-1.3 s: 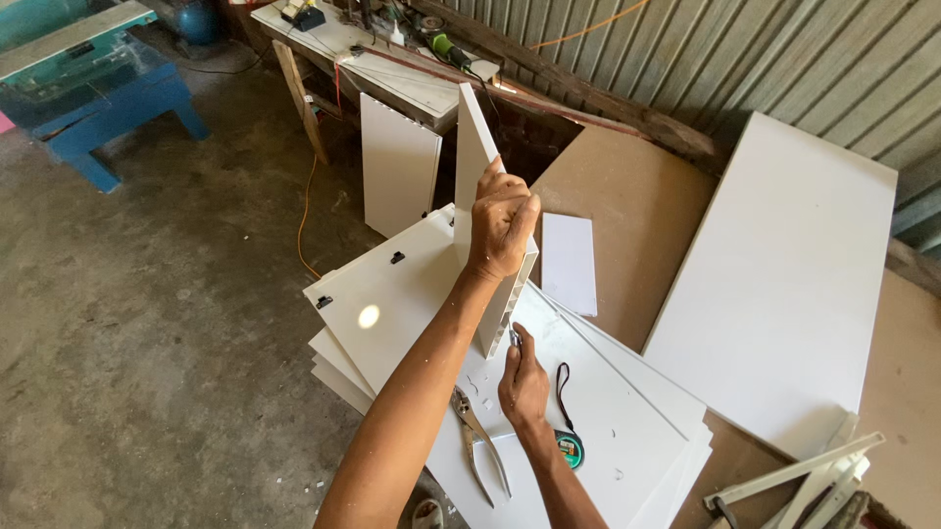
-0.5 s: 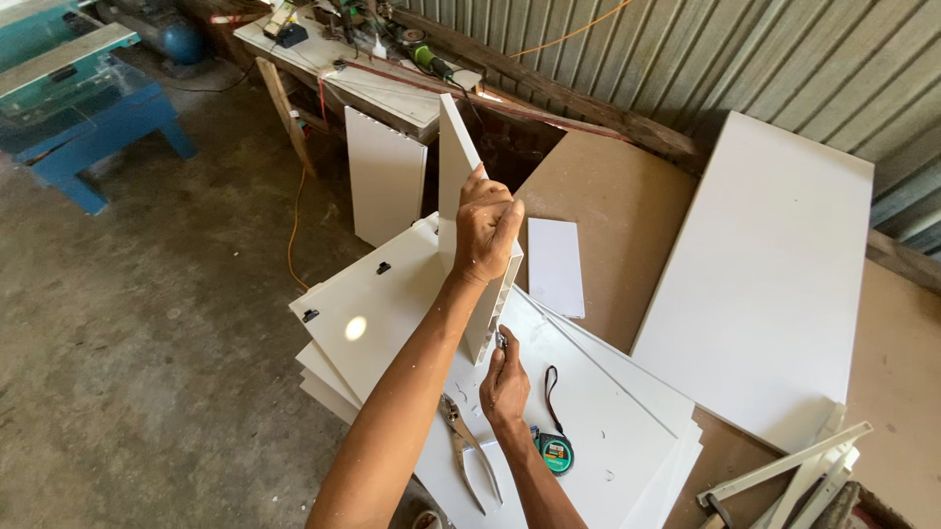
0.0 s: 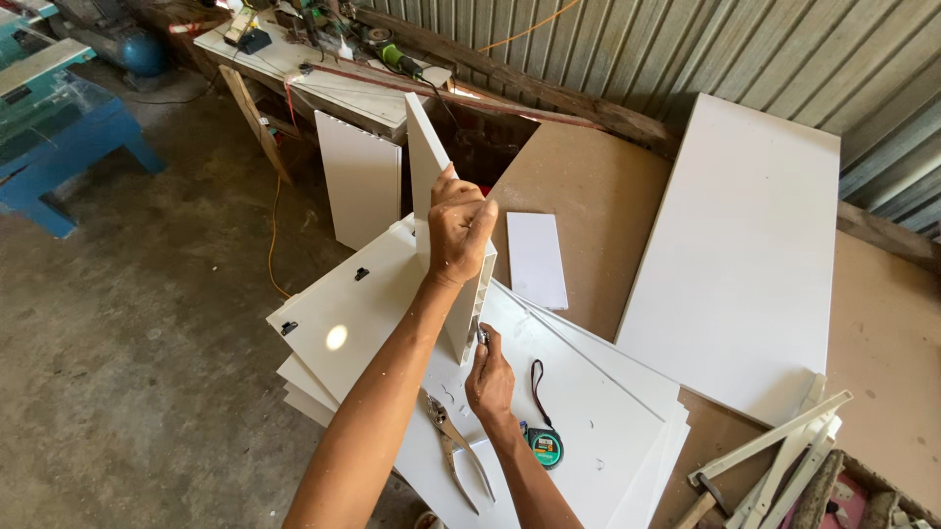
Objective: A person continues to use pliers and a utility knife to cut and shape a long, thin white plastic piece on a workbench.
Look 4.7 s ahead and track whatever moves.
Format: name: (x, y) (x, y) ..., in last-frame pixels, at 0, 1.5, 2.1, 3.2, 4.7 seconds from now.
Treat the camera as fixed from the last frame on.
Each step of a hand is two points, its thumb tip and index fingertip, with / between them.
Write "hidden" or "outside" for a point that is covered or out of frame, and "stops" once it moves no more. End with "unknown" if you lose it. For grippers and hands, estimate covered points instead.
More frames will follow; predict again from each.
white hollow plastic panel: (445, 232) (446, 234) (446, 230) (426, 239) (435, 235)
left hand: (496, 207)/(487, 240) (480, 211)/(474, 248) (479, 211)/(472, 248) (476, 207)/(468, 242) (477, 203)/(476, 241)

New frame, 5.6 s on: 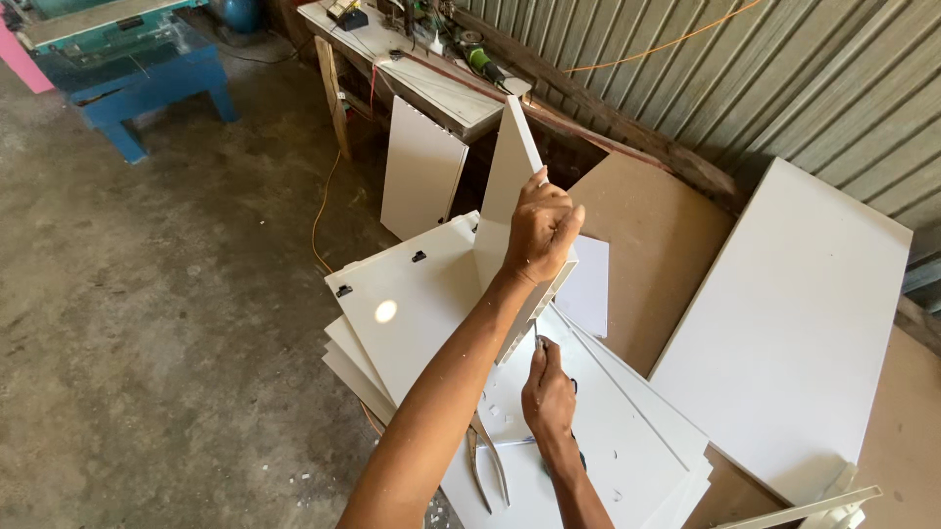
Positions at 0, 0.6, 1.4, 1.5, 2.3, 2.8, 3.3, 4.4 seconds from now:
white hollow plastic panel: (518, 229) (515, 230) (498, 230) (497, 230) (505, 230) (510, 232) (530, 236) (505, 253)
utility knife: (540, 348) (522, 359) (505, 345) (504, 343) (508, 349) (512, 349) (523, 376) (566, 460)
left hand: (580, 211)/(562, 241) (575, 210)/(561, 244) (502, 218)/(496, 261) (502, 219)/(497, 262) (513, 217)/(506, 257) (525, 215)/(519, 257) (537, 250)/(559, 231) (499, 204)/(488, 140)
right hand: (543, 359)/(537, 351) (527, 369)/(515, 373) (508, 360)/(501, 334) (506, 361)/(501, 335) (514, 361)/(507, 344) (512, 351)/(507, 352) (528, 375)/(517, 366) (580, 456)/(560, 419)

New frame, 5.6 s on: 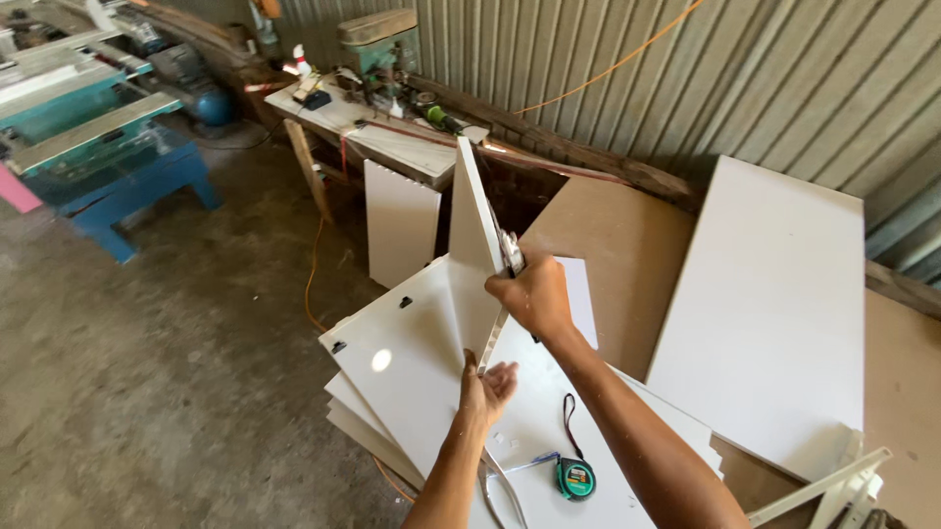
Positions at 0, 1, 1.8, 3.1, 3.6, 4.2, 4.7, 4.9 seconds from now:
white hollow plastic panel: (475, 253) (463, 277) (469, 273) (467, 273) (461, 273) (455, 274) (436, 265) (437, 263)
utility knife: (515, 264) (528, 363) (523, 340) (501, 355) (495, 347) (491, 349) (467, 330) (467, 326)
left hand: (461, 348)/(506, 364) (461, 232)/(434, 197) (480, 230)/(444, 195) (470, 233)/(439, 198) (461, 241)/(431, 201) (463, 252)/(425, 204) (455, 251)/(414, 199) (455, 252)/(414, 200)
right hand: (495, 291)/(508, 291) (542, 343)/(522, 326) (519, 326)/(510, 310) (508, 334)/(492, 313) (503, 337)/(485, 312) (492, 335)/(475, 316) (471, 348)/(465, 319) (473, 347)/(465, 315)

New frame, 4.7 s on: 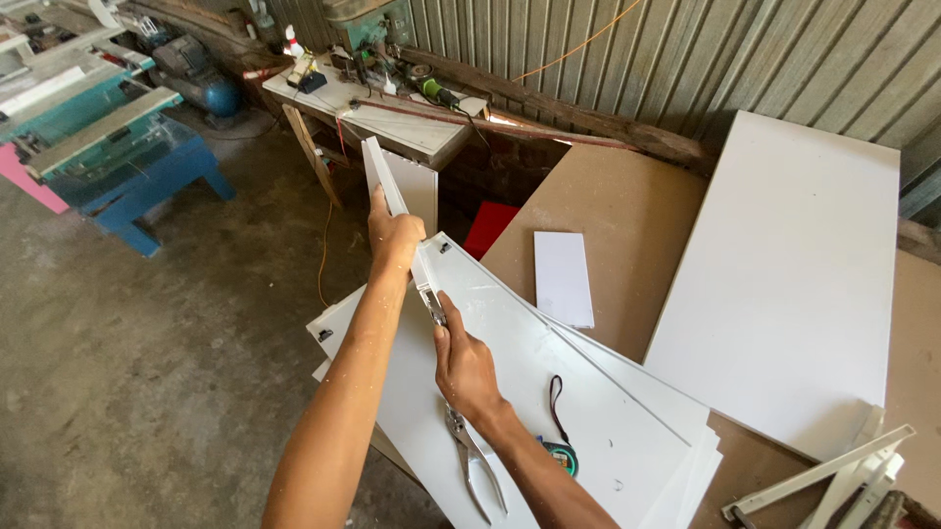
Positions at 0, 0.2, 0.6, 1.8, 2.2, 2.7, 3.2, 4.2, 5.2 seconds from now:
white hollow plastic panel: (409, 250) (410, 247) (414, 253) (412, 253) (418, 254) (429, 249) (436, 259) (432, 259) (428, 257)
utility knife: (440, 317) (439, 312) (445, 322) (443, 319) (449, 321) (454, 316) (466, 324) (459, 346) (472, 364)
left hand: (425, 235)/(383, 182) (426, 236)/(384, 182) (426, 240)/(382, 184) (421, 239)/(381, 186) (425, 235)/(385, 187) (435, 234)/(394, 185) (428, 215)/(401, 179) (425, 225)/(397, 184) (428, 231)/(392, 186)
right hand: (443, 335)/(439, 305) (445, 335)/(439, 301) (456, 341)/(440, 310) (451, 338)/(442, 306) (455, 340)/(442, 309) (457, 337)/(451, 304) (472, 337)/(460, 307) (462, 336)/(459, 311) (464, 333)/(457, 324)

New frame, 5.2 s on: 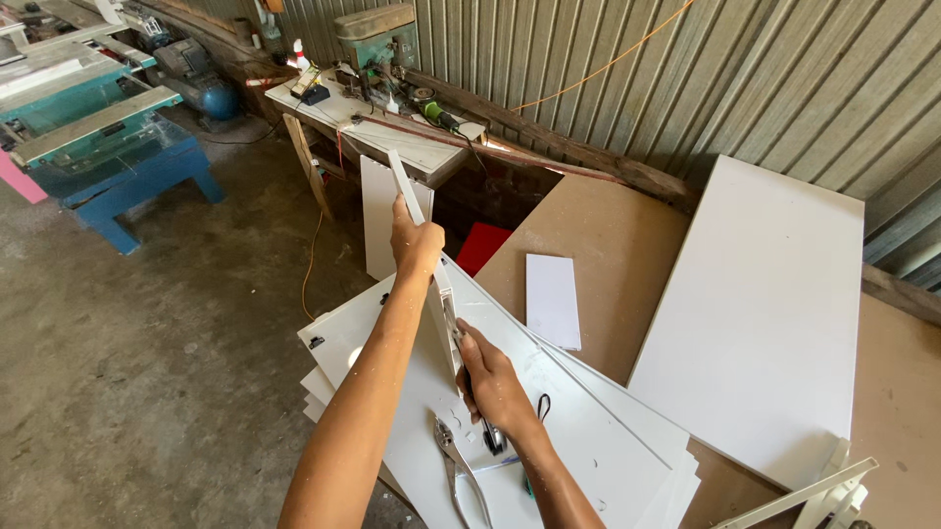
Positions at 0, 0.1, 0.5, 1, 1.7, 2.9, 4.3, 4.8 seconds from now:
white hollow plastic panel: (431, 270) (430, 269) (431, 271) (433, 274) (442, 274) (415, 252) (576, 306) (592, 266)
utility knife: (470, 375) (470, 367) (462, 343) (459, 341) (474, 380) (581, 462) (586, 479) hidden
left hand: (433, 245)/(400, 200) (435, 245)/(400, 200) (437, 244)/(401, 200) (437, 243)/(401, 197) (427, 240)/(401, 199) (372, 303)/(350, 254) (435, 409)/(425, 389) (447, 434)/(428, 394)
right hand: (466, 343)/(457, 336) (464, 342)/(455, 332) (468, 343)/(450, 325) (466, 342)/(450, 322) (472, 351)/(463, 329) (574, 476)/(596, 446) (613, 374)/(621, 366) (631, 291)/(622, 292)

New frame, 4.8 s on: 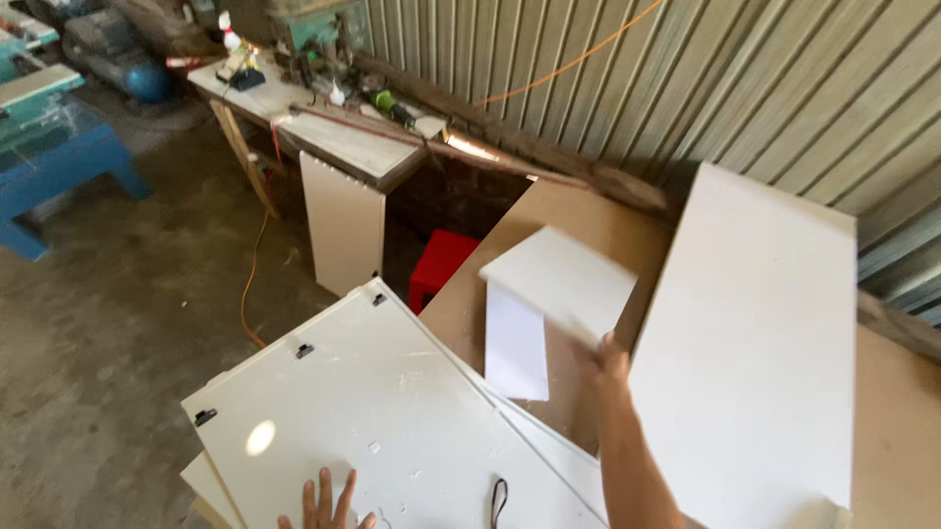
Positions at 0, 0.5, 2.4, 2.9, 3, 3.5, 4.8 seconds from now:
left hand: (381, 518)/(356, 469) (392, 525)/(363, 482) outside outside/(298, 517) (306, 513)/(311, 498) (369, 517)/(368, 513) (345, 504)/(341, 501)
right hand: (606, 332)/(595, 332) (551, 367)/(545, 347) (512, 466)/(518, 428) (429, 453)/(440, 416) (429, 461)/(440, 423) (413, 462)/(417, 444) (368, 392)/(385, 357)

